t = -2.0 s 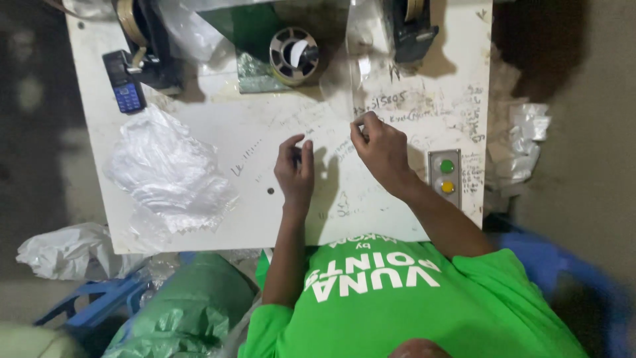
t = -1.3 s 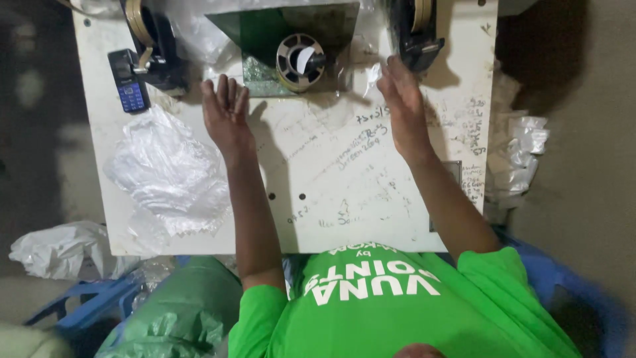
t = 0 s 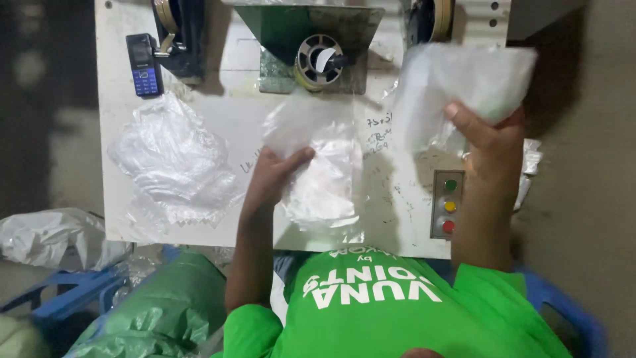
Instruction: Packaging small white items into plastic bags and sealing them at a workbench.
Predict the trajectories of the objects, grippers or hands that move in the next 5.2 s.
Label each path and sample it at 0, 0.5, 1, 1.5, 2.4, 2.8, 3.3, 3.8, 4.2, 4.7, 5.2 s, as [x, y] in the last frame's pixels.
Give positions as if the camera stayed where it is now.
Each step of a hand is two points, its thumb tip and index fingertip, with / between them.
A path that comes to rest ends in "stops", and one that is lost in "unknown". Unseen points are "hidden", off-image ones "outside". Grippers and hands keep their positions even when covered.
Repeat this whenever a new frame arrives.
stack of small white plastic bags: [462, 92] [365, 242] [349, 219] [375, 212] [340, 213] [344, 222] [334, 199] [323, 183] [335, 190] [364, 182] [375, 198]
clear plastic packaging bag: hidden hidden hidden hidden [313, 216] [327, 220] [328, 203] [333, 196] [351, 198] [371, 192] [384, 203]
left hand: [310, 147]/[304, 154] [344, 257]/[346, 259] [341, 235]/[326, 217] [224, 189]/[217, 194] [311, 199]/[318, 202] [315, 194]/[320, 197] [294, 199]/[291, 202] [352, 210]/[344, 198] [363, 219]/[364, 213] [378, 204]/[376, 196] [417, 242]/[421, 229]
right hand: [450, 109]/[483, 71] [375, 249]/[368, 227] [354, 237]/[357, 216] [362, 221]/[368, 207] [336, 225]/[342, 208] [343, 229]/[344, 210] [352, 217]/[350, 201] [349, 217]/[350, 205] [370, 208]/[368, 198] [398, 207]/[389, 188] [408, 208]/[400, 205]

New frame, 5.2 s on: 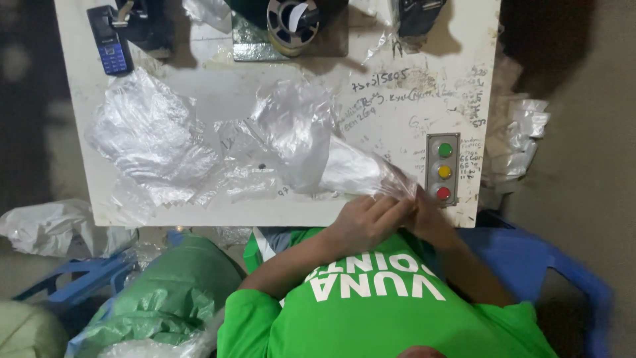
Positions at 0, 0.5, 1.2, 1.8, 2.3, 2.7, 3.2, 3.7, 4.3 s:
stack of small white plastic bags: [360, 171] [385, 152] [385, 181] [378, 185] [378, 176] [380, 188] [385, 186] stops
clear plastic packaging bag: [370, 175] [385, 152] [385, 181] [380, 185] [380, 176] [382, 188] stops
left hand: [405, 213]/[409, 199] [380, 180]/[382, 162] [383, 186]/[379, 173] [372, 176]/[369, 169] [372, 165]/[370, 158] [375, 181]/[372, 167] [379, 179]/[376, 175] [380, 181]/[378, 173] [380, 181]/[370, 176]
right hand: [396, 179]/[388, 176] [398, 162]/[406, 165] [387, 192]/[399, 154] [419, 204]/[437, 185] [371, 212]/[375, 185] [405, 188]/[419, 165] [443, 188]/[451, 186] [390, 188]/[398, 164] [395, 177]/[402, 179]

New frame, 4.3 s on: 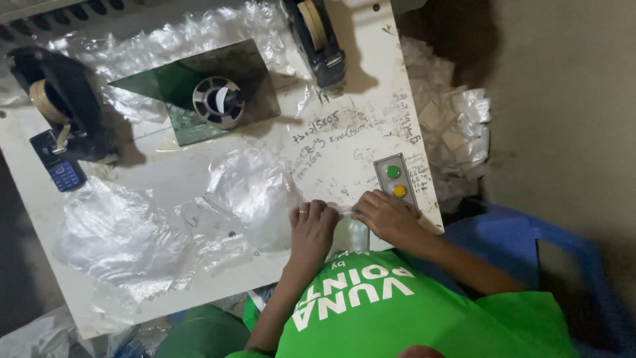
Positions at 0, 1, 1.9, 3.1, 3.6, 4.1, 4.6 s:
stack of small white plastic bags: [348, 227] [313, 196] [389, 189] hidden hidden hidden hidden
stack of small white plastic bags: [254, 197] [254, 197] [254, 197] [252, 214] [334, 212] [299, 192] [299, 269]
clear plastic packaging bag: [348, 227] [314, 194] [389, 189] hidden hidden hidden hidden
left hand: [341, 218]/[331, 216] [327, 200]/[321, 201] [319, 210]/[319, 208] [248, 219]/[205, 220] [261, 157]/[244, 149] [265, 238]/[276, 203] [292, 283]/[289, 310]
right hand: [350, 215]/[359, 212] [323, 46]/[336, 64] [393, 174]/[400, 171] [266, 208]/[251, 186] [352, 211]/[342, 187] [302, 201]/[311, 166] [341, 230]/[331, 207]

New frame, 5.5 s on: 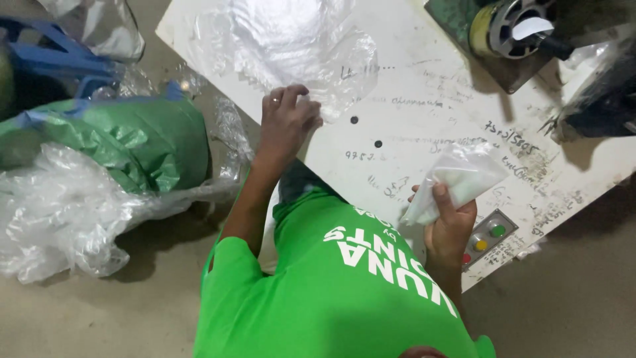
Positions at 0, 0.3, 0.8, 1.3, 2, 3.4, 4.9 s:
stack of small white plastic bags: [459, 179] [464, 189] [449, 180] [431, 156] [490, 175] [459, 209] [462, 145]
clear plastic packaging bag: [338, 85] [356, 117] [403, 170] [424, 152] [477, 172] [449, 207] [454, 145]
left hand: [319, 120]/[316, 104] [364, 137]/[353, 122] [394, 138]/[394, 149] [430, 172]/[429, 171] [466, 189]/[481, 178] [441, 188]/[441, 179] [458, 179]/[460, 182]
right hand: [439, 185]/[450, 173] [442, 189]/[459, 181] [429, 177]/[446, 172] [429, 181]/[433, 169] [494, 192]/[490, 184] [470, 200]/[474, 198] [481, 180]/[469, 190]

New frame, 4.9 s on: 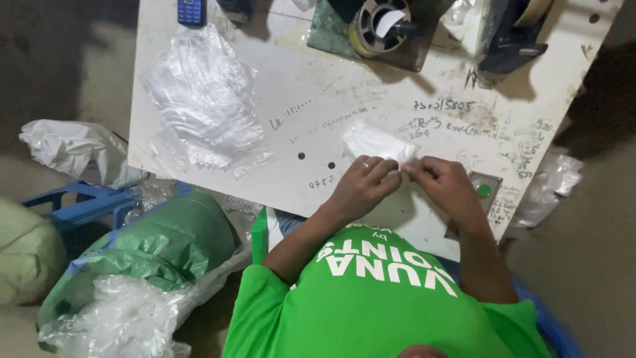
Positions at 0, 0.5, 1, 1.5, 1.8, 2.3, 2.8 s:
stack of small white plastic bags: [378, 145] [525, 173] hidden hidden hidden hidden hidden
clear plastic packaging bag: [378, 145] [525, 173] hidden hidden hidden hidden hidden
bunch of translucent plastic bags: outside outside outside outside outside [329, 112] [357, 178]
bunch of translucent plastic bags: outside outside outside outside outside [477, 158] [443, 119]
left hand: [394, 173]/[395, 175] [395, 142]/[394, 143] outside outside outside [317, 127]/[309, 113] [370, 203]/[336, 146]
right hand: [416, 163]/[415, 175] [532, 179]/[546, 182] [477, 102]/[479, 84] outside outside [494, 162]/[520, 127] [454, 118]/[459, 112]

